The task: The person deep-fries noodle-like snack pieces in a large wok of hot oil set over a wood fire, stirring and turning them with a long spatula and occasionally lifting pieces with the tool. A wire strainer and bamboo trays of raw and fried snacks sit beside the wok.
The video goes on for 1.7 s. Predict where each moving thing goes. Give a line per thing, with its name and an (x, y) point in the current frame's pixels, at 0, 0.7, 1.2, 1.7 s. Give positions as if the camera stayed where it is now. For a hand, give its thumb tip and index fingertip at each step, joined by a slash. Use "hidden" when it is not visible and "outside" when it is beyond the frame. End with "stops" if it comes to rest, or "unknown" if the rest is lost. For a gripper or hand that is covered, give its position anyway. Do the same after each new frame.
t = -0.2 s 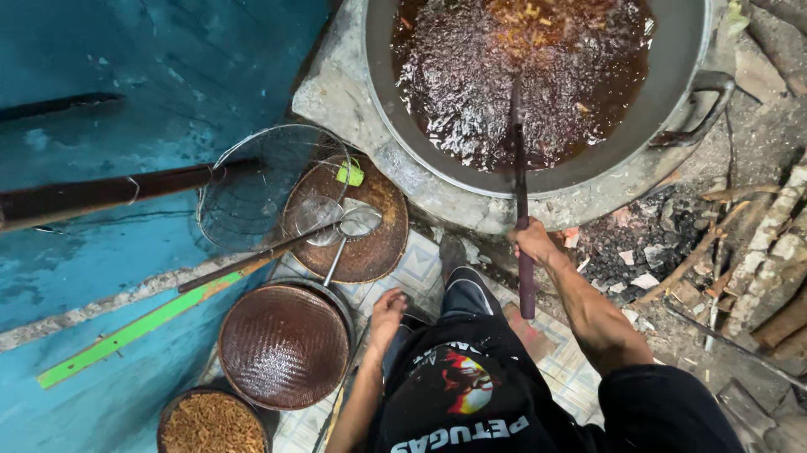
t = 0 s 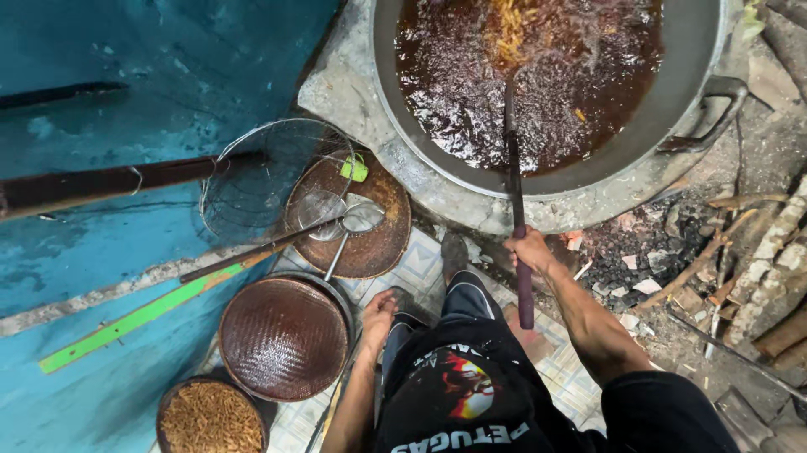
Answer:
long-handled metal spatula: (516, 179) (477, 215) (461, 249) (467, 270)
clump of golden noodle-like snack pieces: (511, 30) (437, 78) (416, 119) (410, 137)
left hand: (395, 295)/(396, 286) (379, 311)/(380, 300) (363, 337)/(365, 325) (358, 341)/(360, 329)
right hand: (502, 242)/(509, 235) (471, 282)/(476, 275) (454, 309)/(460, 305) (466, 336)/(473, 333)

